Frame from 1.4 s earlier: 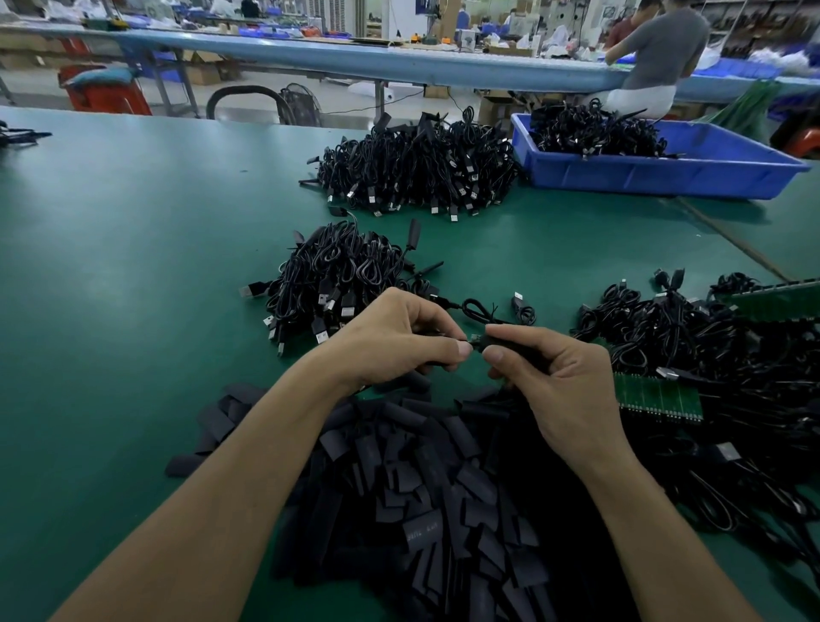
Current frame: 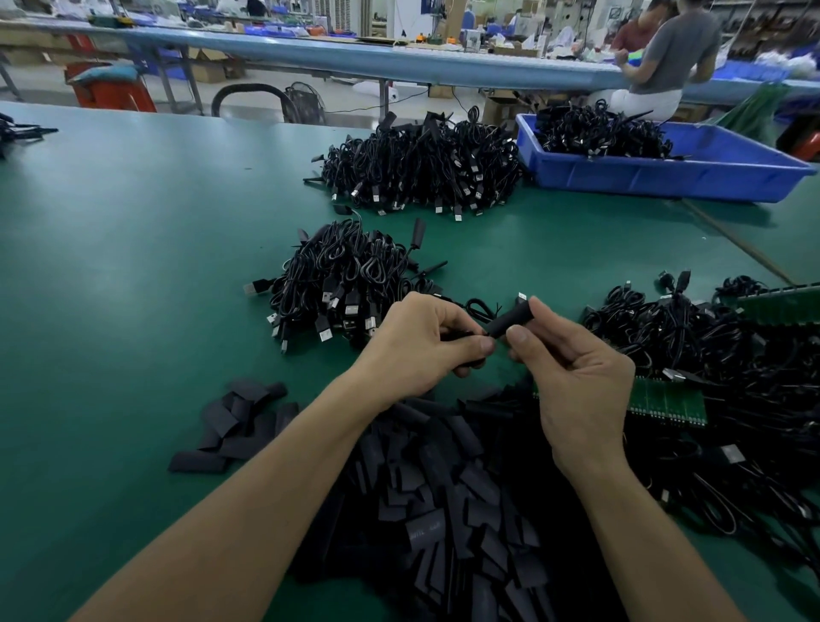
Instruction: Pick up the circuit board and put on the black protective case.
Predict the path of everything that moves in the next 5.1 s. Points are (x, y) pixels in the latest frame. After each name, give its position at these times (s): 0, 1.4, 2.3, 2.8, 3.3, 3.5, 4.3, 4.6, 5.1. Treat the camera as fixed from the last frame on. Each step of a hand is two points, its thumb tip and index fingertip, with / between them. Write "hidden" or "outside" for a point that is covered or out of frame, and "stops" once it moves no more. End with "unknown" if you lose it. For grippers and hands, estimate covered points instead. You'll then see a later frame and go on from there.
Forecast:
black USB cable with small circuit board: (461, 336) (386, 248) hidden hidden hidden hidden hidden hidden hidden
black USB cable with small circuit board: hidden hidden (508, 322) (503, 342) (489, 322) (475, 281) (412, 249) (421, 264) (442, 305)
black protective sleeve: hidden hidden hidden hidden hidden hidden hidden (432, 339) (478, 317)
green circuit board strip with attached cables: hidden hidden (554, 301) (550, 319) (562, 306) (589, 275) (613, 341) stops
left hand: (491, 344)/(484, 351) (401, 242)/(387, 237) (519, 282)/(520, 259) (524, 318)/(512, 314) (515, 271)/(515, 281) (460, 187)/(469, 195) (411, 243)/(417, 227) (414, 258)/(423, 252) (437, 290)/(451, 288)
right hand: (510, 328)/(531, 297) (521, 383)/(489, 342) (522, 283)/(519, 265) (522, 321)/(529, 320) (539, 300)/(543, 297) (575, 259)/(586, 260) (398, 365)/(424, 370) (443, 340)/(445, 347) (474, 326)/(464, 304)

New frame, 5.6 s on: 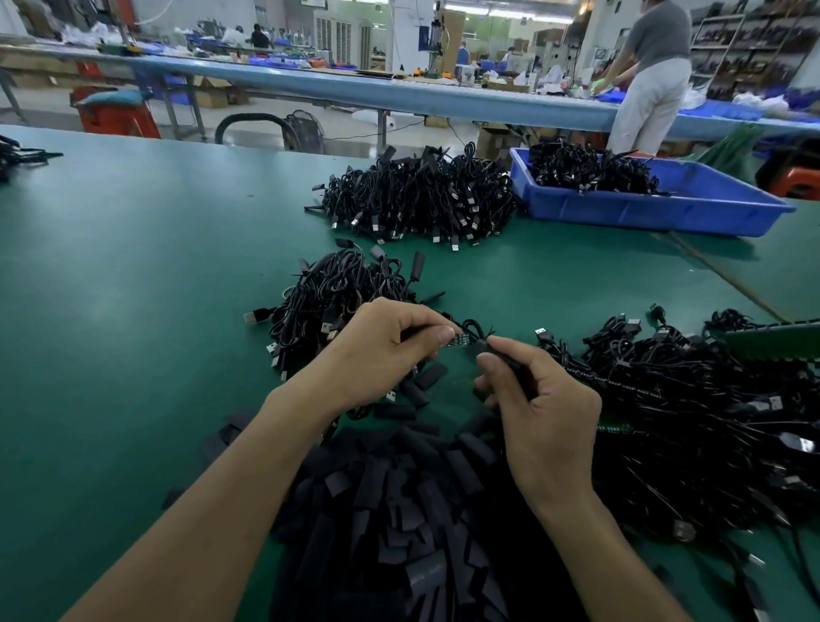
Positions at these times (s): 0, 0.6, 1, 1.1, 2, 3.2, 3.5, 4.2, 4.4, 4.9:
black USB cable with small circuit board: (451, 341) (461, 344) (415, 389) (412, 397) (404, 401) (390, 418) (389, 418) (401, 422) (407, 412) (416, 416)
black protective sleeve: (500, 360) (505, 364) (498, 374) (499, 384) (510, 370) (513, 380) (515, 379) (507, 379) (493, 345) (504, 344)
left hand: (445, 327)/(458, 328) (459, 331)/(469, 339) (465, 356)/(467, 339) (476, 365)/(470, 344) (462, 352)/(455, 363) (470, 358)/(456, 368) (469, 359)/(456, 368) (465, 364)/(459, 380) (463, 348)/(457, 365) (470, 347)/(464, 366)
right hand: (488, 358)/(487, 333) (493, 355)/(498, 332) (475, 378)/(471, 355) (466, 385)/(460, 366) (489, 367)/(493, 339) (487, 373)/(486, 351) (489, 369)/(488, 351) (480, 376)/(487, 344) (514, 354)/(531, 330) (516, 354)/(555, 315)

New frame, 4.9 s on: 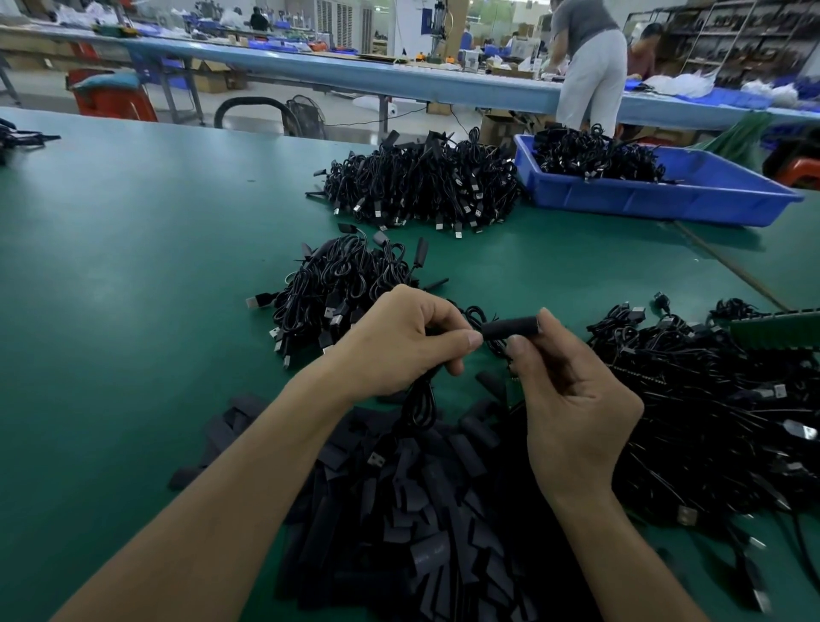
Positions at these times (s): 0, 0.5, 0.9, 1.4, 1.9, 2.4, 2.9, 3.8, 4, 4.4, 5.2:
black USB cable with small circuit board: (419, 400) (419, 398) (425, 409) (431, 414) (444, 337) (359, 247) hidden hidden hidden hidden hidden
black protective sleeve: (509, 328) (503, 329) (509, 339) (513, 335) (538, 313) hidden hidden hidden hidden hidden hidden
black USB cable with small circuit board: hidden hidden hidden hidden hidden hidden (537, 355) (538, 354) (530, 335) (399, 216) (442, 276)
green circuit board strip with attached cables: (634, 373) (634, 373) (634, 373) (634, 373) (590, 356) (560, 343) (576, 335) (587, 329) (591, 324) (598, 328) (615, 338)
left hand: (475, 331)/(468, 351) (473, 332)/(468, 351) (480, 348)/(473, 367) (489, 357)/(489, 370) (476, 351)/(454, 288) (387, 247)/(362, 224) (552, 331)/(543, 316) (564, 332)/(555, 331) (560, 290)/(558, 303) (429, 182)/(445, 185) (441, 275)/(453, 264)
right hand: (521, 338)/(561, 299) (510, 344)/(531, 313) (521, 338)/(541, 310) (506, 345)/(532, 311) (541, 322)/(573, 281) (539, 352)/(534, 330) (529, 357)/(542, 342) (564, 342)/(559, 330) (567, 323)/(579, 321) (526, 323)/(527, 278) (403, 391)/(393, 384)

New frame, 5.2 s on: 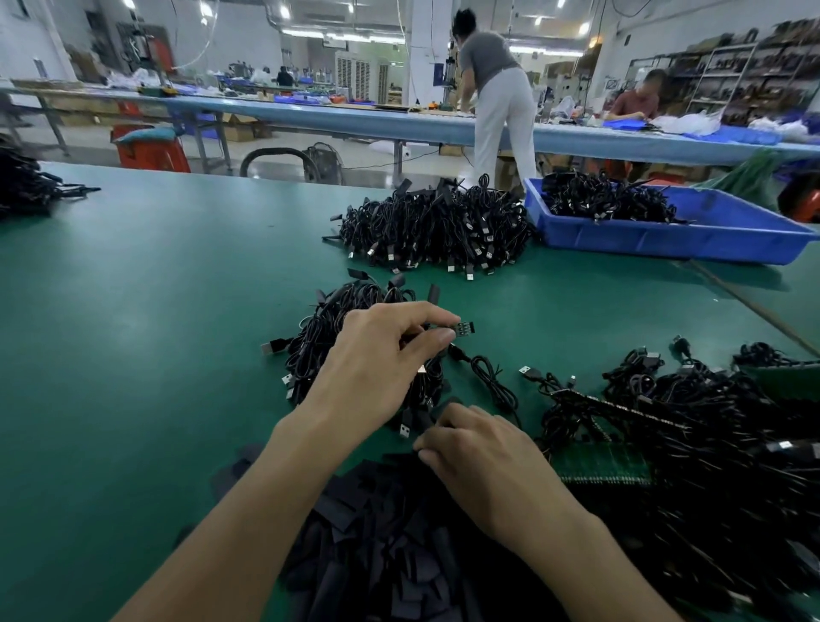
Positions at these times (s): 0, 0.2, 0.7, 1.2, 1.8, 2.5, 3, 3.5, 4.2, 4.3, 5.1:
black USB cable with small circuit board: (451, 330) (450, 328) (445, 316) (450, 317) (454, 322) (468, 335) (485, 337) (484, 348) (488, 355) (489, 355) (486, 368)
black protective sleeve: (429, 423) (460, 429) (485, 360) hidden hidden hidden hidden hidden hidden hidden hidden
black protective sleeve: hidden hidden hidden hidden (416, 467) (536, 343) (538, 346) (539, 354) (527, 358) (528, 359) (526, 366)
left hand: (450, 328)/(462, 317) (447, 325)/(459, 311) (432, 322)/(447, 297) (440, 323)/(451, 307) (439, 325)/(454, 310) (453, 338)/(458, 331) (466, 343)/(471, 333) (469, 351)/(479, 345) (486, 354)/(472, 378) (483, 354)/(477, 375) (478, 368)/(480, 387)
right hand: (413, 445)/(403, 437) (440, 418)/(440, 433) (505, 370)/(505, 363) (452, 432)/(437, 411) (393, 473)/(392, 466) (517, 344)/(516, 321) (516, 344)/(518, 330) (512, 358)/(516, 332) (510, 364)/(506, 345) (511, 365)/(507, 347) (507, 374)/(502, 337)

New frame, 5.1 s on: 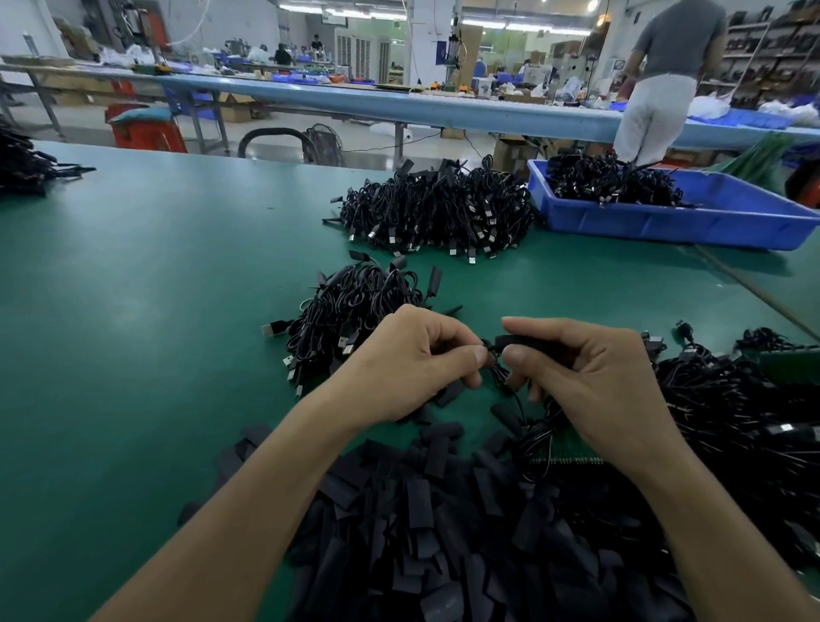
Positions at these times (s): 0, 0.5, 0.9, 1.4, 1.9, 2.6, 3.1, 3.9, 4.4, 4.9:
black USB cable with small circuit board: (487, 349) (476, 347) (474, 349) (480, 343) (516, 367) (399, 280) hidden hidden hidden hidden
black protective sleeve: (528, 346) (520, 312) (516, 304) (522, 305) (586, 286) hidden hidden hidden hidden hidden
black USB cable with small circuit board: hidden hidden hidden hidden hidden (554, 409) (558, 406) (479, 361) (427, 283) (451, 307)
green circuit board strip with attached cables: hidden hidden hidden hidden hidden (595, 370) (603, 381) (598, 359) (621, 397) (621, 397)
left hand: (479, 349)/(481, 368) (492, 336)/(495, 363) (492, 338)/(502, 358) (496, 335)/(500, 364) (519, 387)/(516, 360) (423, 273)/(408, 256) (571, 381)/(564, 377) (455, 259)/(469, 264) (417, 280)/(429, 246) (450, 308)/(457, 300)
right hand: (508, 354)/(503, 317) (515, 316)/(543, 275) (500, 321)/(527, 271) (502, 318)/(535, 267) (576, 285)/(613, 265) (567, 382)/(583, 371) (562, 401)/(579, 383) (574, 352)/(592, 344) (425, 448)/(416, 411) (449, 433)/(464, 427)

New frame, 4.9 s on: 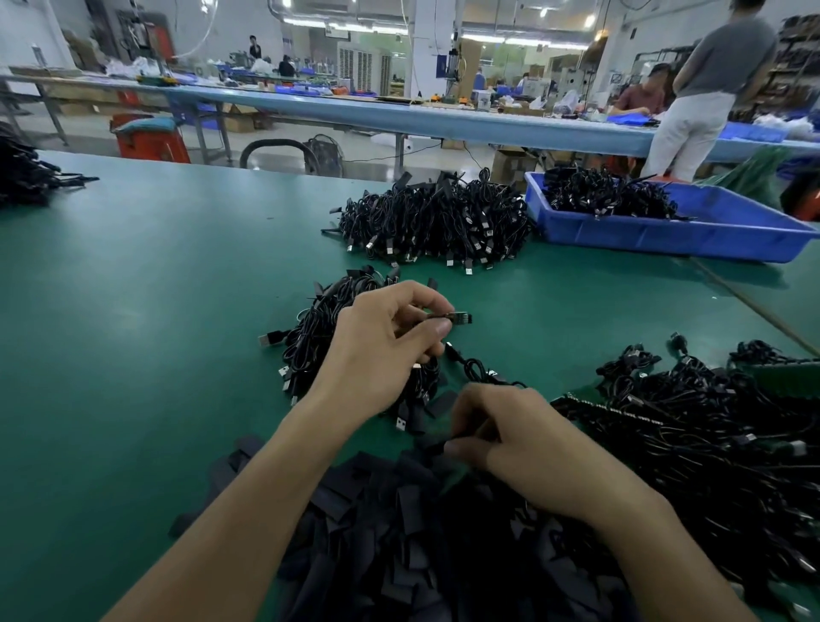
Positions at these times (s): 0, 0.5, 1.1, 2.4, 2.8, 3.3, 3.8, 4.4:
black USB cable with small circuit board: (445, 319) (458, 329) (475, 333) (480, 338) (476, 331) (482, 327) (481, 330) (481, 346)
black protective sleeve: (446, 446) (513, 353) (539, 339) (536, 344) (531, 344) (535, 340) (533, 340) (529, 352)
left hand: (444, 321)/(451, 313) (447, 323)/(462, 324) (459, 325)/(480, 332) (464, 327)/(482, 338) (460, 322)/(479, 332) (466, 320)/(482, 329) (465, 323)/(480, 333) (469, 338)/(483, 348)
right hand: (443, 445)/(457, 440) (490, 353)/(481, 331) (513, 337)/(512, 323) (507, 346)/(510, 327) (506, 347)/(509, 325) (510, 338)/(510, 324) (512, 343)/(514, 311) (509, 363)/(503, 332)

